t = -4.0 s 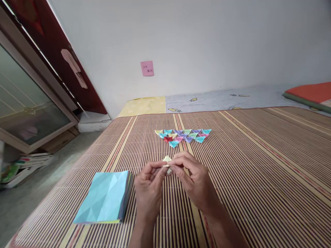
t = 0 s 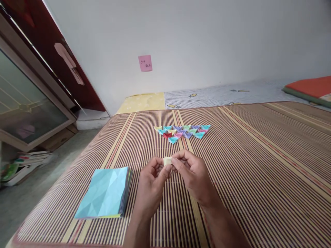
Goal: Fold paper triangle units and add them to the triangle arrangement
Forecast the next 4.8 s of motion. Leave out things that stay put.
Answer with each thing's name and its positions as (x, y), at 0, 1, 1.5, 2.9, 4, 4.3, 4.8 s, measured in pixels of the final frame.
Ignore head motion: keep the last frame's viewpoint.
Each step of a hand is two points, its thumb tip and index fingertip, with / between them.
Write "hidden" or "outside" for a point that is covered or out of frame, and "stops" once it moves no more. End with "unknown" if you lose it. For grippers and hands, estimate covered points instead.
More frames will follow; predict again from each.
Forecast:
left hand: (170, 163)/(169, 168) (166, 162)/(167, 171) (166, 162)/(167, 171) (163, 164)/(163, 166) (161, 158)/(159, 157) (164, 157)/(164, 157) (167, 158)/(169, 153)
right hand: (172, 157)/(172, 161) (169, 168)/(177, 180) (169, 167)/(174, 180) (169, 168)/(175, 177) (179, 159)/(177, 165) (175, 161)/(173, 167) (170, 163)/(167, 166)

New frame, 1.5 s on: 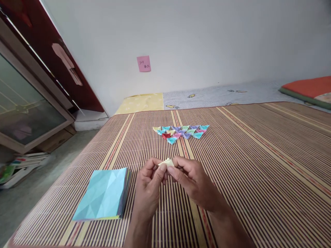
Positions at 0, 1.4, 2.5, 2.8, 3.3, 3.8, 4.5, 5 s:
left hand: (165, 163)/(166, 172) (162, 165)/(162, 167) (160, 158)/(158, 157) (163, 158)/(163, 158) (167, 159)/(168, 154) (170, 159)/(173, 156) (163, 158)/(164, 153) (159, 159)/(166, 156)
right hand: (168, 168)/(173, 181) (168, 169)/(174, 177) (178, 159)/(176, 165) (174, 161)/(172, 167) (169, 164)/(166, 167) (172, 163)/(170, 167) (174, 163)/(168, 163) (173, 165)/(166, 163)

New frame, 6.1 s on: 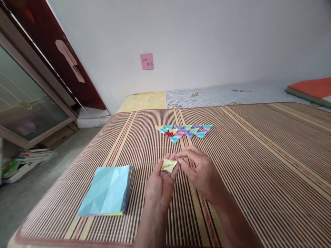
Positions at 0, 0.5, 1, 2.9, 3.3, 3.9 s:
pale yellow folded paper unit: (169, 165) (168, 167) (166, 168) (186, 140) stops
left hand: (162, 160)/(166, 152) (163, 159)/(170, 155) (164, 162)/(167, 160) (162, 162)/(164, 156) stops
right hand: (181, 158)/(174, 160) (176, 162)/(171, 165) (169, 167)/(167, 169) (185, 136)/(186, 132) stops

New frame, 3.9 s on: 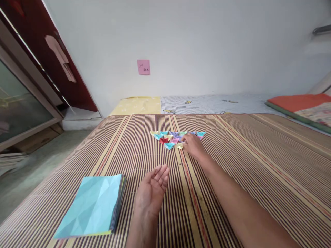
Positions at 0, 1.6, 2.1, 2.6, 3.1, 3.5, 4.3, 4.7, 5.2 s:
light blue paper sheet: (91, 205) (91, 205) (91, 205) (91, 205) (91, 205) (91, 205) (91, 207) (88, 208) (132, 172)
left hand: (157, 171)/(159, 166) (157, 170)/(159, 166) (158, 171)/(159, 167) (159, 171)/(163, 169) (165, 171)/(170, 170) (168, 173)/(173, 172) (170, 174)/(174, 174) (170, 174)/(175, 173) (156, 162)/(165, 158)
right hand: (180, 142)/(181, 138) (178, 143)/(179, 138) (188, 138)/(182, 137) (104, 227)/(86, 222) outside (112, 223)/(111, 226) (115, 218)/(114, 226) (117, 222)/(117, 223) (159, 163)/(166, 167)

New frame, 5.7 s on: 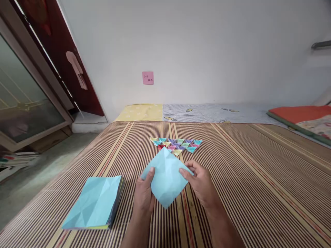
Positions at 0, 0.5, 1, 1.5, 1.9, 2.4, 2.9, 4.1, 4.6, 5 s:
light blue paper sheet: (167, 177) (171, 170) (162, 172) (170, 173) (182, 180) (186, 177) (184, 179) (183, 187) (184, 190) (184, 190)
left hand: (156, 166)/(156, 164) (162, 174)/(158, 165) (163, 172)/(160, 181) (171, 174)/(165, 181) (165, 172)/(166, 190) (181, 182)/(177, 185) (181, 180)/(178, 177) (182, 180)/(179, 182) (180, 180)/(177, 188) (181, 181)/(178, 184)
right hand: (180, 168)/(183, 170) (187, 164)/(187, 165) (175, 174)/(174, 177) (180, 178)/(180, 179) (183, 174)/(182, 178) (185, 170)/(185, 175) (184, 172)/(188, 176) (183, 177)/(190, 180) (188, 177)/(193, 184) (187, 176)/(196, 184)

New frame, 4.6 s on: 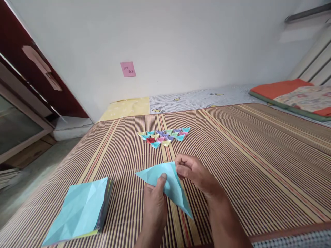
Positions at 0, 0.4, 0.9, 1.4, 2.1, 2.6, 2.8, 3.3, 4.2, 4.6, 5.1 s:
light blue paper sheet: (168, 182) (168, 182) (166, 182) (161, 176) (167, 168) (162, 173) (165, 176) (142, 168) (147, 165) (149, 165) (150, 166)
left hand: (167, 172)/(166, 180) (168, 172)/(166, 176) (167, 171)/(166, 171) (164, 169)/(165, 174) (130, 168)/(147, 167) (165, 170)/(164, 165) (168, 172)/(168, 170) (143, 164)/(139, 165) (154, 166)/(149, 159) (155, 166)/(154, 163) (158, 169)/(156, 169)
right hand: (173, 168)/(180, 173) (173, 167)/(183, 173) (169, 170)/(181, 175) (167, 161)/(173, 170) (176, 155)/(180, 163) (167, 160)/(175, 169) (171, 157)/(173, 166) (161, 180)/(166, 191) (159, 166)/(166, 174) (159, 165)/(168, 173) (161, 163)/(164, 168)

